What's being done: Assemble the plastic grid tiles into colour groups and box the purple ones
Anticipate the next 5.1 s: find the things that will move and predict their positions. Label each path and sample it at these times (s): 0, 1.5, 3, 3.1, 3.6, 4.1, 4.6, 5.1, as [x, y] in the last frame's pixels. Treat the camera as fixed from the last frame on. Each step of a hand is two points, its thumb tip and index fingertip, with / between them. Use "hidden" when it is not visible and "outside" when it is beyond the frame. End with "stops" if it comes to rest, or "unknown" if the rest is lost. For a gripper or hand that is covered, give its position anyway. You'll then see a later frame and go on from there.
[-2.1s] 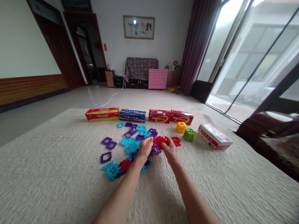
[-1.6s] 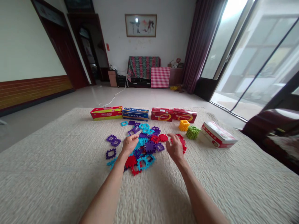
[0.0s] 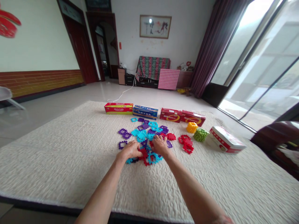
red grid tile: [171, 137] [171, 137] [164, 136] [164, 137] [165, 134] [185, 138] hidden hidden
solid red tile: [143, 154] [161, 140] hidden hidden hidden hidden hidden hidden
left hand: [140, 154]/[139, 151] [158, 137]/[156, 138] [158, 134]/[161, 131] [160, 134]/[162, 130] [162, 134]/[163, 130] [182, 138]/[182, 134] [173, 147]/[173, 143] [170, 145]/[169, 141]
right hand: [153, 146]/[152, 144] [159, 143]/[160, 133] [162, 141]/[166, 132] [163, 141]/[166, 132] [169, 135]/[167, 130] [191, 138]/[188, 133] [183, 150]/[185, 142] [185, 151]/[186, 144]

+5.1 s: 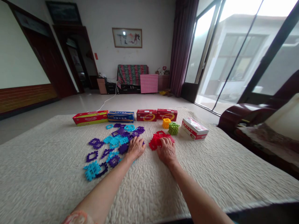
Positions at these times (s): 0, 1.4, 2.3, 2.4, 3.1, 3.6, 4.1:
left hand: [145, 144]/[144, 141] [151, 134]/[152, 137] stops
right hand: [159, 147]/[159, 140] [161, 147]/[159, 141] [171, 141]/[168, 135] [175, 141]/[174, 134] [178, 142]/[177, 137] [181, 142]/[176, 139] [179, 143]/[176, 140]

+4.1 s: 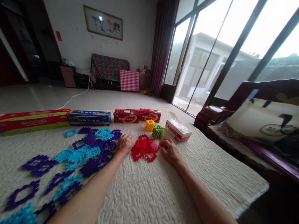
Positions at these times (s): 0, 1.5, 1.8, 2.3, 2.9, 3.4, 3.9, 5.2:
solid red tile: [155, 146] [164, 143] [164, 144] [163, 144] hidden hidden [165, 144] [165, 144]
red grid tile: hidden [153, 144] [153, 144] [153, 144] [153, 144] [153, 144] [154, 146] [163, 143]
right hand: [164, 148]/[160, 145] [163, 144]/[166, 141] [162, 146]/[165, 140] [163, 147]/[165, 142] [158, 148]/[156, 142] [156, 148]/[151, 145] [157, 145]/[152, 143] [163, 145]/[160, 138]

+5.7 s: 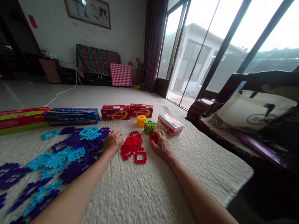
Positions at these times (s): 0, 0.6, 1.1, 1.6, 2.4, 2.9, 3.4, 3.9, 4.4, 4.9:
red grid tile: hidden hidden [136, 143] [136, 143] [137, 143] [154, 134] [152, 136] [155, 138] stops
right hand: [152, 141]/[153, 132] [152, 139]/[152, 132] [151, 139]/[151, 131] [143, 141]/[141, 135] [135, 145]/[134, 140] [152, 136]/[155, 134] [149, 138]/[149, 137] [139, 146]/[138, 141] [140, 141]/[136, 138] [141, 140]/[138, 138]

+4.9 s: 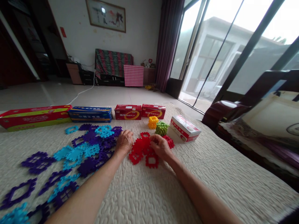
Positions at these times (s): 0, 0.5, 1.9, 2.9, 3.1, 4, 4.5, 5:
solid red tile: [143, 144] [144, 144] [163, 139] [166, 141] [166, 141] [166, 141] hidden hidden
red grid tile: [135, 157] [135, 157] [135, 157] [134, 158] [134, 155] [144, 152] [167, 139] [167, 139]
right hand: [153, 142]/[150, 140] [150, 144]/[149, 141] [159, 140]/[159, 137] [139, 163]/[131, 156] [138, 157]/[132, 156] [143, 156]/[139, 146] [171, 142]/[164, 135] [172, 141]/[164, 134]

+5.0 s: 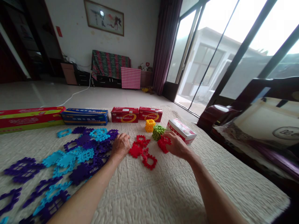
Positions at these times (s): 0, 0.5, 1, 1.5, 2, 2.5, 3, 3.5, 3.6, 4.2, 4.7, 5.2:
solid red tile: [135, 151] [135, 151] [135, 151] [135, 151] [135, 151] [135, 151] [135, 151] [135, 151] [135, 150] [134, 149] [136, 143] [163, 141]
right hand: [168, 145]/[161, 137] [167, 143]/[163, 137] [160, 148]/[163, 137] [161, 146]/[163, 139] [163, 148]/[165, 138] [163, 149]/[164, 137] [158, 145]/[157, 139] [135, 155]/[136, 151] [135, 154]/[135, 151] [133, 153]/[135, 147] [132, 148]/[134, 139] [161, 142]/[163, 135]

